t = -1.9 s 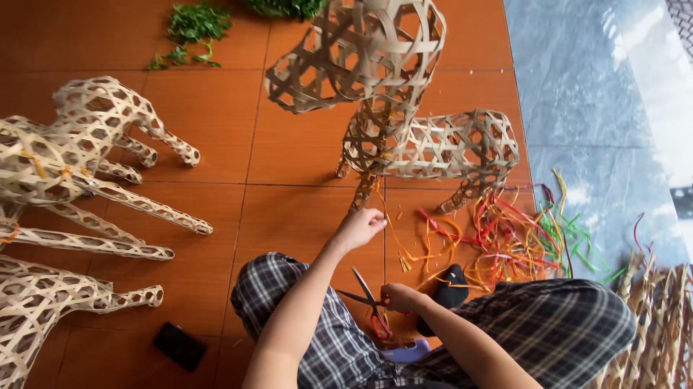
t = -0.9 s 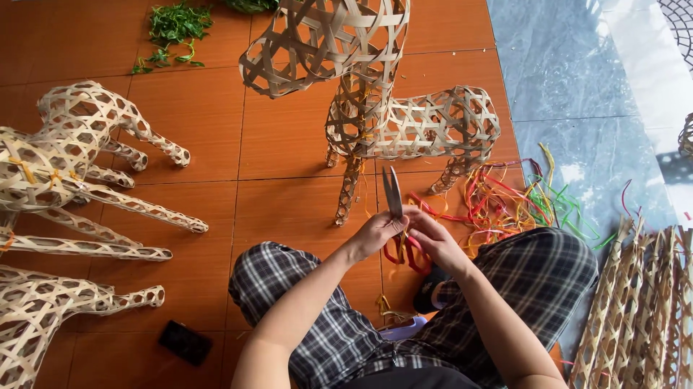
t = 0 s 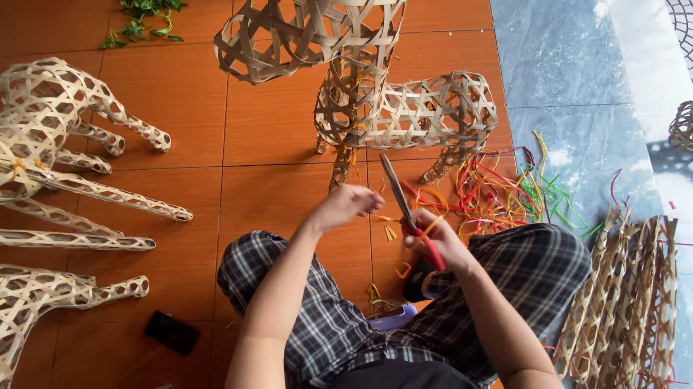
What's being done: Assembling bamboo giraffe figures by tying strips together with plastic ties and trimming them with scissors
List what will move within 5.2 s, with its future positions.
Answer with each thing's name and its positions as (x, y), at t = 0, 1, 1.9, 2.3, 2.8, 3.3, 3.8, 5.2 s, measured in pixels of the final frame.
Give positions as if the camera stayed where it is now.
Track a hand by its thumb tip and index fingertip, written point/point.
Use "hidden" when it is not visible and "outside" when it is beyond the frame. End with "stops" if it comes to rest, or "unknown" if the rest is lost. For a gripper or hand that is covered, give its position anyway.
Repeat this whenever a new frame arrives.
red-handled scissors: (414, 225) (379, 170) (416, 193) (434, 191) (410, 183) (384, 172) (400, 204) (361, 280)
orange plastic tie strip: (424, 229) (397, 182) (427, 196) (451, 196) (424, 193) (404, 192) (406, 226) (411, 243)
left hand: (374, 189)/(380, 197) (349, 172)/(352, 176) (373, 184)/(347, 170) (365, 155)/(362, 160) (349, 194)/(350, 207) (362, 203)/(363, 208) (372, 266)/(365, 260) (353, 171)/(346, 171)
right hand: (405, 241)/(402, 223) (377, 175)/(381, 183) (412, 207)/(415, 200) (436, 208)/(435, 198) (407, 193)/(405, 186) (382, 179)/(386, 185) (386, 216)/(391, 218) (452, 146)/(468, 142)

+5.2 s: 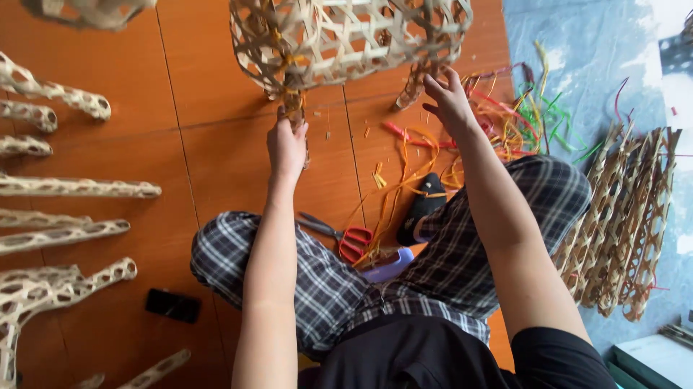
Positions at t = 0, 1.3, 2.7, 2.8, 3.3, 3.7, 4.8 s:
four-legged bamboo giraffe with orange ties: (341, 38) (55, 160) outside stops
left hand: (310, 119)/(302, 120) (128, 157)/(131, 138) (235, 166)/(244, 168) (256, 149)/(259, 147) (381, 99)/(385, 97) (479, 132)/(480, 116) (500, 142)/(515, 98)
right hand: (423, 71)/(442, 64) (397, 145)/(391, 115) (461, 165)/(465, 131) (498, 174)/(504, 144) (515, 219)/(517, 205) (563, 190)/(558, 184) (688, 51)/(690, 59)

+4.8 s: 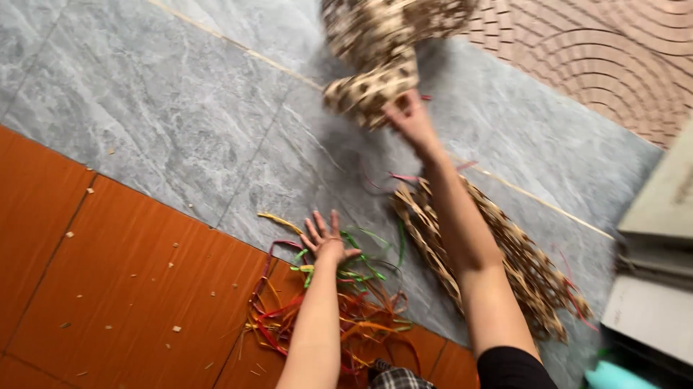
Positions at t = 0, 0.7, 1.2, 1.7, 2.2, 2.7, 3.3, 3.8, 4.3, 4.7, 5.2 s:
two-legged woven bamboo giraffe body: (374, 38) (229, 340) outside outside outside outside outside outside outside outside outside
two-legged woven bamboo giraffe body: (433, 15) (253, 329) outside outside outside outside outside outside outside outside outside
left hand: (361, 253)/(332, 211) outside outside outside outside outside outside outside outside outside outside
right hand: (381, 108)/(391, 102) outside outside outside outside outside outside outside outside outside outside

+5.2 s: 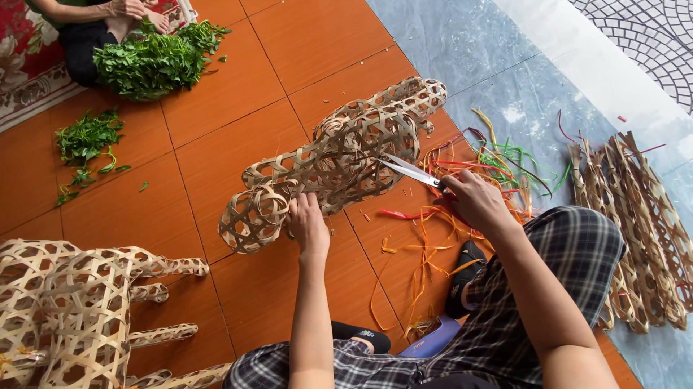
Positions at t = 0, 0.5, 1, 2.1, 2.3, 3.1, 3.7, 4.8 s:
red-handled scissors: (439, 185) (438, 202) (410, 181) (439, 244) (433, 258) (423, 262) (394, 280) (387, 272)
two-legged woven bamboo giraffe body: (336, 173) (321, 179) (323, 177) (309, 187) (316, 194) (326, 207) (311, 233) (303, 235)
two-legged woven bamboo giraffe body: (368, 117) (359, 121) (360, 118) (310, 149) (313, 154) (310, 172) (296, 192) (287, 198)
left hand: (311, 219)/(314, 200) (302, 221)/(301, 208) (306, 219)/(306, 206) (337, 210)/(330, 194) (381, 198)/(363, 177) (366, 209)/(341, 195) (320, 242)/(302, 225) (320, 238)/(302, 219)
right hand: (446, 198)/(444, 181) (425, 211)/(426, 197) (413, 189)/(417, 176) (442, 236)/(430, 247) (438, 245)/(426, 258) (417, 263)/(410, 271) (391, 284)/(392, 293) (383, 283)/(394, 266)

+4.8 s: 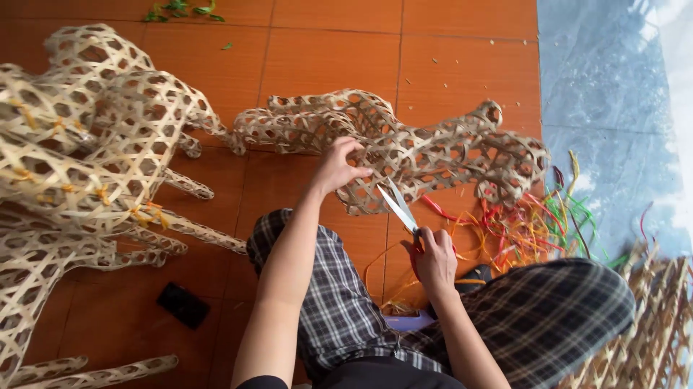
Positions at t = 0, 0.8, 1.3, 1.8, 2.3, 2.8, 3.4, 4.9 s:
red-handled scissors: (416, 232) (444, 237) (398, 274) stops
two-legged woven bamboo giraffe body: (363, 162) (357, 174) (375, 166) (378, 167) (376, 155) (369, 175) (360, 168) (385, 149)
two-legged woven bamboo giraffe body: (374, 119) (360, 129) (380, 123) (393, 124) (392, 112) (394, 131) (417, 135) (618, 114)
left hand: (372, 175)/(365, 151) (370, 166)/(366, 152) (384, 174)/(379, 150) (387, 179)/(383, 156) (391, 176)/(381, 160) (384, 196)/(378, 177) (368, 195)/(371, 174) (369, 143)/(359, 115)
right hand: (402, 242)/(421, 234) (430, 250)/(438, 238) (404, 256)/(404, 248) (398, 192)/(402, 189) (420, 244)/(422, 241) (524, 182)/(507, 189) (557, 179)/(536, 186) (449, 190)/(452, 168)

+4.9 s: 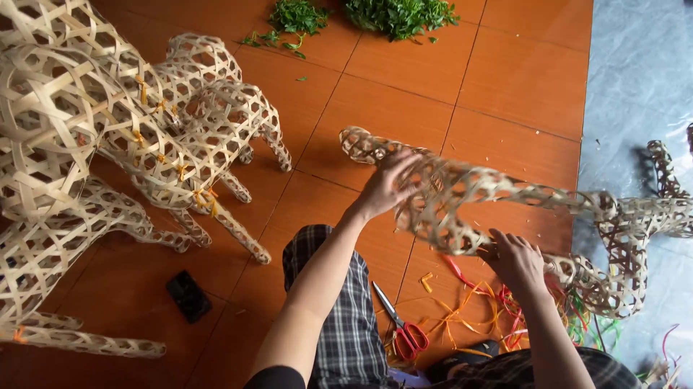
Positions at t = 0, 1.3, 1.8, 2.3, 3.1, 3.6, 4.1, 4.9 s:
red-handled scissors: (400, 325) (400, 325) (403, 317) (432, 249) (447, 212) (443, 289) (494, 263) (467, 276)
two-legged woven bamboo giraffe body: (433, 194) (507, 153) (481, 110) (496, 102) (540, 136) (513, 108) (498, 106) (475, 122)
left hand: (424, 184)/(420, 158) (441, 209)/(440, 207) (417, 177)/(423, 181) (403, 173)/(421, 189) (419, 196)/(434, 197) (434, 189)/(442, 175) (447, 205)/(441, 185) (449, 200)/(437, 188)
right hand: (483, 251)/(492, 230) (416, 294)/(417, 299) (407, 334)/(415, 321) (415, 251)/(418, 246) (445, 216)/(448, 207) (429, 287)/(438, 277) (489, 268)/(497, 266) (456, 280)/(465, 273)

